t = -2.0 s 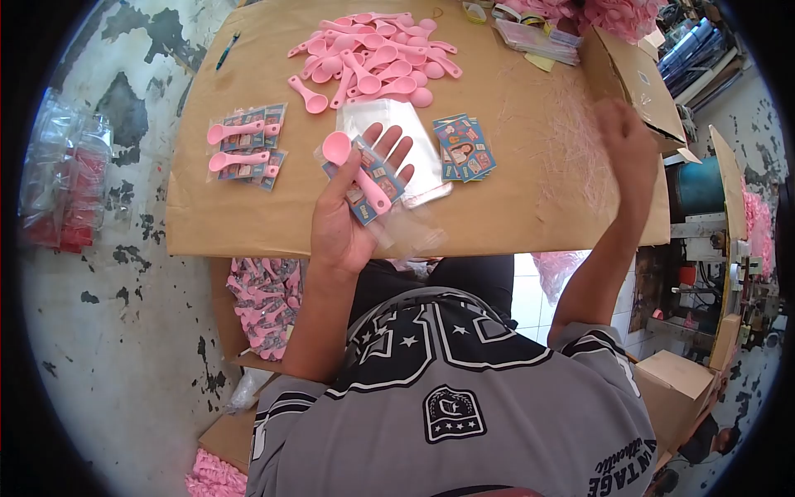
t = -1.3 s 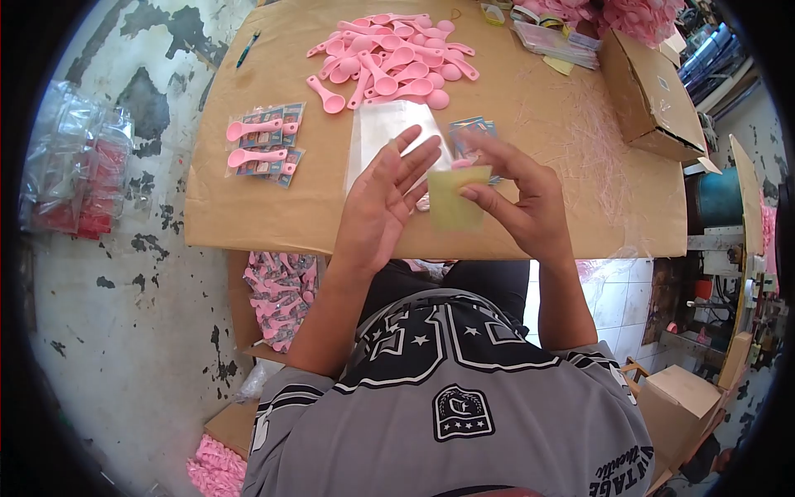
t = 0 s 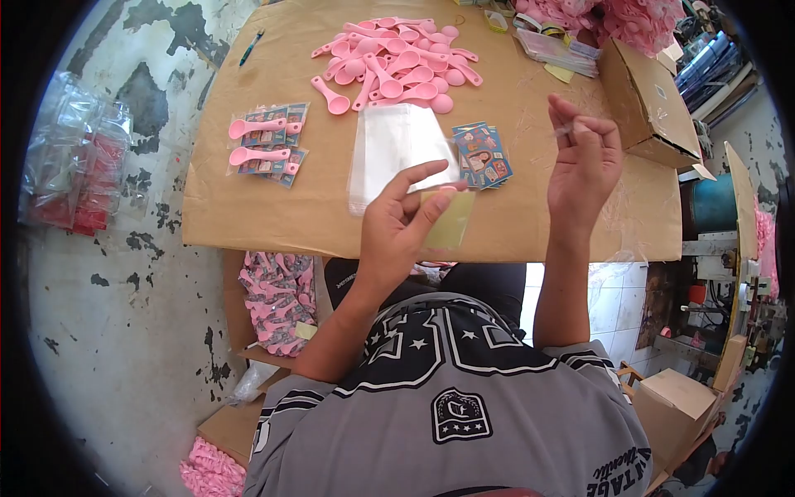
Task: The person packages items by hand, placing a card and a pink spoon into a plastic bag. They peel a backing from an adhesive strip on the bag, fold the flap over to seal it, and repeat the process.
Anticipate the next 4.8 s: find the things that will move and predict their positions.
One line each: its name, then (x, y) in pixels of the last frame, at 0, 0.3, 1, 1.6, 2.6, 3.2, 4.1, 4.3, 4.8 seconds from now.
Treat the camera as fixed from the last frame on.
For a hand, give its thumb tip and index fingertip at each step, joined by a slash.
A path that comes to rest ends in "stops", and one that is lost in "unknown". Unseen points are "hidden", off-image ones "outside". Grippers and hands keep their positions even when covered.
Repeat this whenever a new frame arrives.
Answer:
clear packet with pink spoon and card: (447, 216) (443, 208) (447, 217) (443, 215) (265, 144) stops
clear plastic bag: hidden hidden hidden hidden (382, 163) (378, 167) (377, 163) (365, 160) (392, 161)
blue illustrated card: (483, 155) (483, 155) (483, 155) (483, 155) (479, 153) (514, 150) (436, 182) (440, 186) (445, 200)
left hand: (448, 193)/(447, 170) (443, 183)/(447, 169) (423, 200)/(426, 190) (425, 205)/(421, 182) (360, 160)/(340, 165) (356, 168)/(342, 157) (369, 159)/(371, 150) (385, 163)/(385, 151) (408, 163)/(405, 153)
right hand: (575, 121)/(580, 120) (514, 184)/(507, 171) (473, 185)/(463, 181) (467, 194)/(465, 164) (490, 160)/(507, 166) (526, 153)/(521, 157) (450, 190)/(449, 189) (455, 190)/(455, 189) (460, 201)/(457, 196)

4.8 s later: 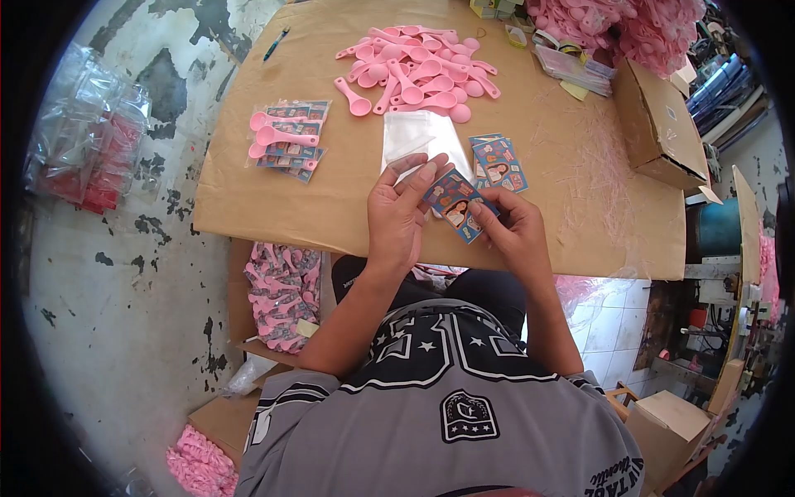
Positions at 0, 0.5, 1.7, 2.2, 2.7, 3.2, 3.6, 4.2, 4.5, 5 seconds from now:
clear plastic bag: (411, 164) (429, 171) (361, 187) (339, 198) (329, 171) (382, 183) (386, 181) (437, 209) (456, 202) (436, 214)
blue illustrated card: (460, 205) (430, 170) (358, 184) (331, 195) (319, 169) (373, 179) (385, 180) (433, 197) (456, 206) (437, 218)
pink plastic spoon: hidden hidden (470, 83) (482, 80) (446, 195) (383, 183) (378, 172) (428, 188) (464, 169) hidden
left hand: (427, 167)/(424, 157) (437, 184)/(437, 167) (339, 157)/(357, 144) (309, 171)/(328, 156) (284, 153)/(303, 130) (338, 155)/(370, 136) (360, 153)/(389, 138) (411, 155)/(447, 147) (415, 169)/(434, 145) (443, 192)/(437, 148)
right hand: (474, 208)/(470, 203) (465, 187)/(469, 175) (440, 213)/(434, 202) (493, 91)/(490, 71) (483, 206)/(483, 201) (428, 211)/(436, 197) (419, 209)/(428, 171) (438, 226)/(424, 204) (461, 195)/(480, 139) (468, 169)/(475, 141)

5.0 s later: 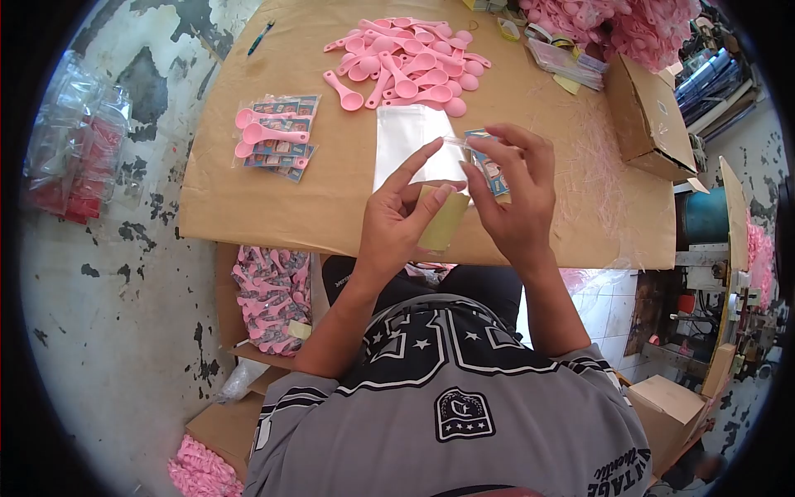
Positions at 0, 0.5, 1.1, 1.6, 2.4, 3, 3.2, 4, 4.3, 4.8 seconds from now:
stack of packaged pink spoons: (277, 134) (277, 134) (277, 134) (277, 134) (277, 134) (277, 134) (277, 134) (277, 118) (269, 82) (269, 75)
clear plastic bag: (441, 214) (457, 224) (465, 230) (433, 211) (474, 211) (470, 219) (439, 199) hidden hidden hidden
blue illustrated card: (441, 217) (456, 227) (465, 234) (433, 214) (474, 215) (470, 220) (439, 201) hidden hidden hidden
pink plastic spoon: hidden hidden hidden hidden (482, 183) (470, 184) (433, 178) hidden hidden hidden
left hand: (448, 190)/(439, 144) (467, 204)/(459, 152) (473, 217)/(470, 164) (431, 186)/(433, 167) (452, 186)/(457, 170) (451, 203)/(451, 190) (415, 191)/(417, 158) (309, 145)/(301, 106) (291, 104)/(291, 70) (387, 158)/(367, 163)
right hand: (473, 167)/(482, 139) (481, 167)/(480, 149) (501, 161)/(506, 146) (630, 136)/(626, 114) (499, 183)/(489, 176) (489, 200)/(484, 187) (497, 182)/(500, 157) (567, 199)/(568, 195) (560, 199)/(558, 193) (531, 178)/(539, 173)

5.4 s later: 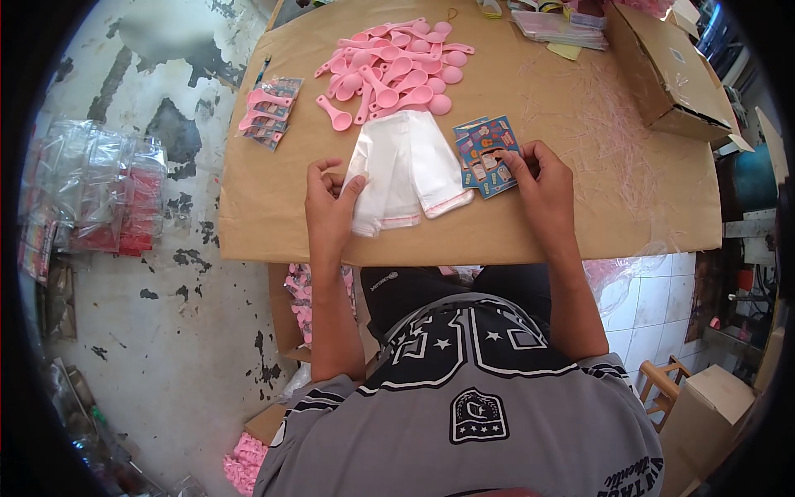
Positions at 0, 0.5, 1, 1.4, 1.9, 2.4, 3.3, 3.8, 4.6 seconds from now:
clear plastic bag: (370, 176) (352, 166) (315, 173) (340, 179) (370, 176) (378, 176) (400, 202) (371, 199) (326, 209)
blue illustrated card: (494, 152) (486, 144) (366, 206) (433, 176) (434, 178) (417, 192) (384, 203) (350, 200) (310, 213)
left hand: (357, 175)/(347, 170) (341, 176)/(348, 181) (300, 183)/(315, 182) (331, 185)/(330, 167) (367, 175)/(369, 155) (379, 182)/(379, 162) (364, 182)/(359, 143) (331, 181)/(342, 155) (275, 198)/(294, 182)
right hand: (506, 152)/(515, 161) (506, 153)/(496, 154) (376, 203)/(388, 201) (444, 185)/(445, 178) (446, 188)/(444, 183) (445, 196)/(450, 179) (407, 212)/(424, 217) (381, 209)/(397, 191) (321, 114)/(328, 109)

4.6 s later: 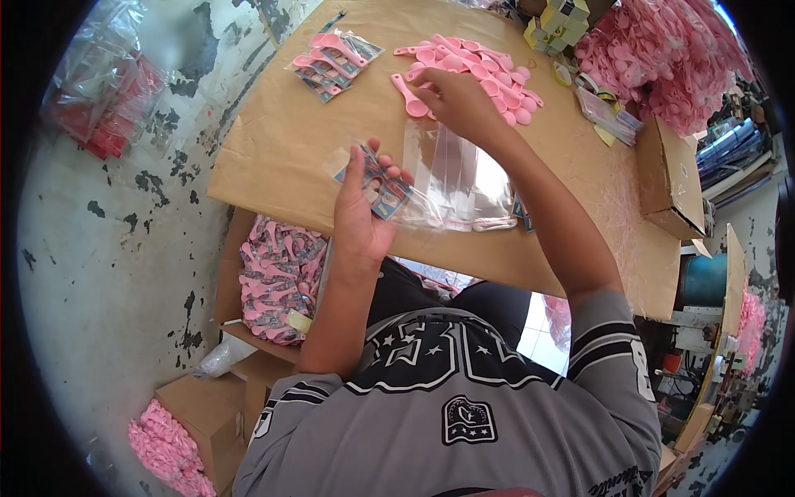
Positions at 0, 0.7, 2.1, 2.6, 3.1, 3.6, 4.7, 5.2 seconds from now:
clear plastic bag: (379, 185) (384, 187) (439, 180) (485, 222) (494, 224) (487, 238) (485, 227) (497, 236)
blue illustrated card: (374, 183) (375, 183) (430, 180) (471, 202) (483, 231) (477, 243) (477, 231) (487, 238)
pink plastic spoon: (409, 97) hidden (429, 167) (475, 194) (498, 202) hidden hidden hidden
left hand: (349, 150)/(374, 143) (355, 153)/(380, 142) (436, 140)/(461, 134) (465, 153)/(491, 153) (513, 206)/(515, 183) (508, 224)/(508, 174) (495, 207)/(498, 187) (485, 209)/(491, 205)
right hand: (419, 92)/(423, 91) (395, 67)/(391, 55) (495, 246)/(497, 225) (504, 218)/(497, 202) (522, 215)/(539, 175) (527, 192)/(534, 173) (521, 212)/(516, 201) (539, 221)/(533, 220)

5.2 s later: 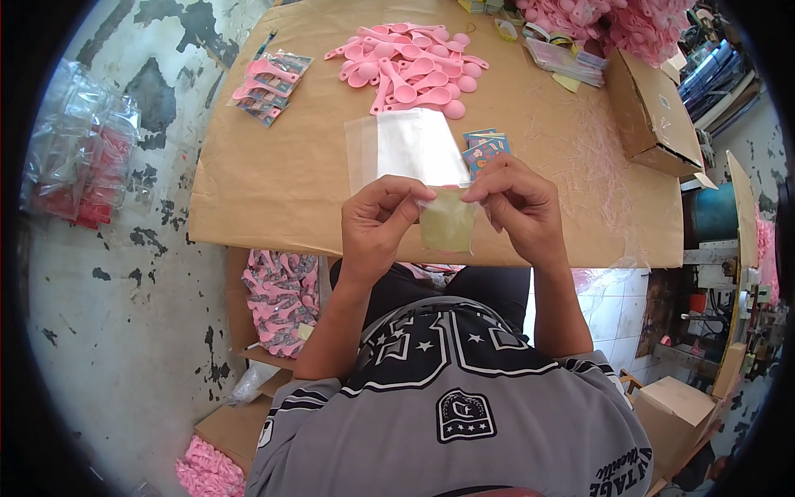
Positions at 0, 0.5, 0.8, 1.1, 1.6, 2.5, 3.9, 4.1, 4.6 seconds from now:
clear plastic bag: (447, 220) (451, 223) (318, 120) (282, 111) stops
blue illustrated card: (447, 221) (451, 224) (352, 156) (283, 113) stops
pink plastic spoon: hidden hidden (316, 119) (281, 109) stops
clear plastic bag: (366, 154) (366, 154) (366, 154) (366, 154) (356, 160) (381, 163) (374, 164) (375, 162) (431, 189)
blue illustrated card: (487, 157) (487, 157) (487, 157) (487, 157) (501, 167) (437, 173) (433, 199) (421, 186) (435, 192)
left hand: (418, 197)/(425, 191) (435, 206)/(432, 184) (307, 142)/(300, 118) (323, 142)/(309, 130) (350, 159)/(337, 166) (427, 204)/(391, 161) (405, 175)/(410, 155) (408, 181)/(415, 165) (436, 195)/(420, 151)
right hand: (482, 196)/(471, 196) (477, 212)/(479, 195) (490, 192)/(500, 171) (505, 179)/(512, 168) (508, 170)/(523, 179) (457, 177)/(447, 183) (455, 205)/(448, 195) (455, 196)/(454, 185) (456, 203)/(453, 199)

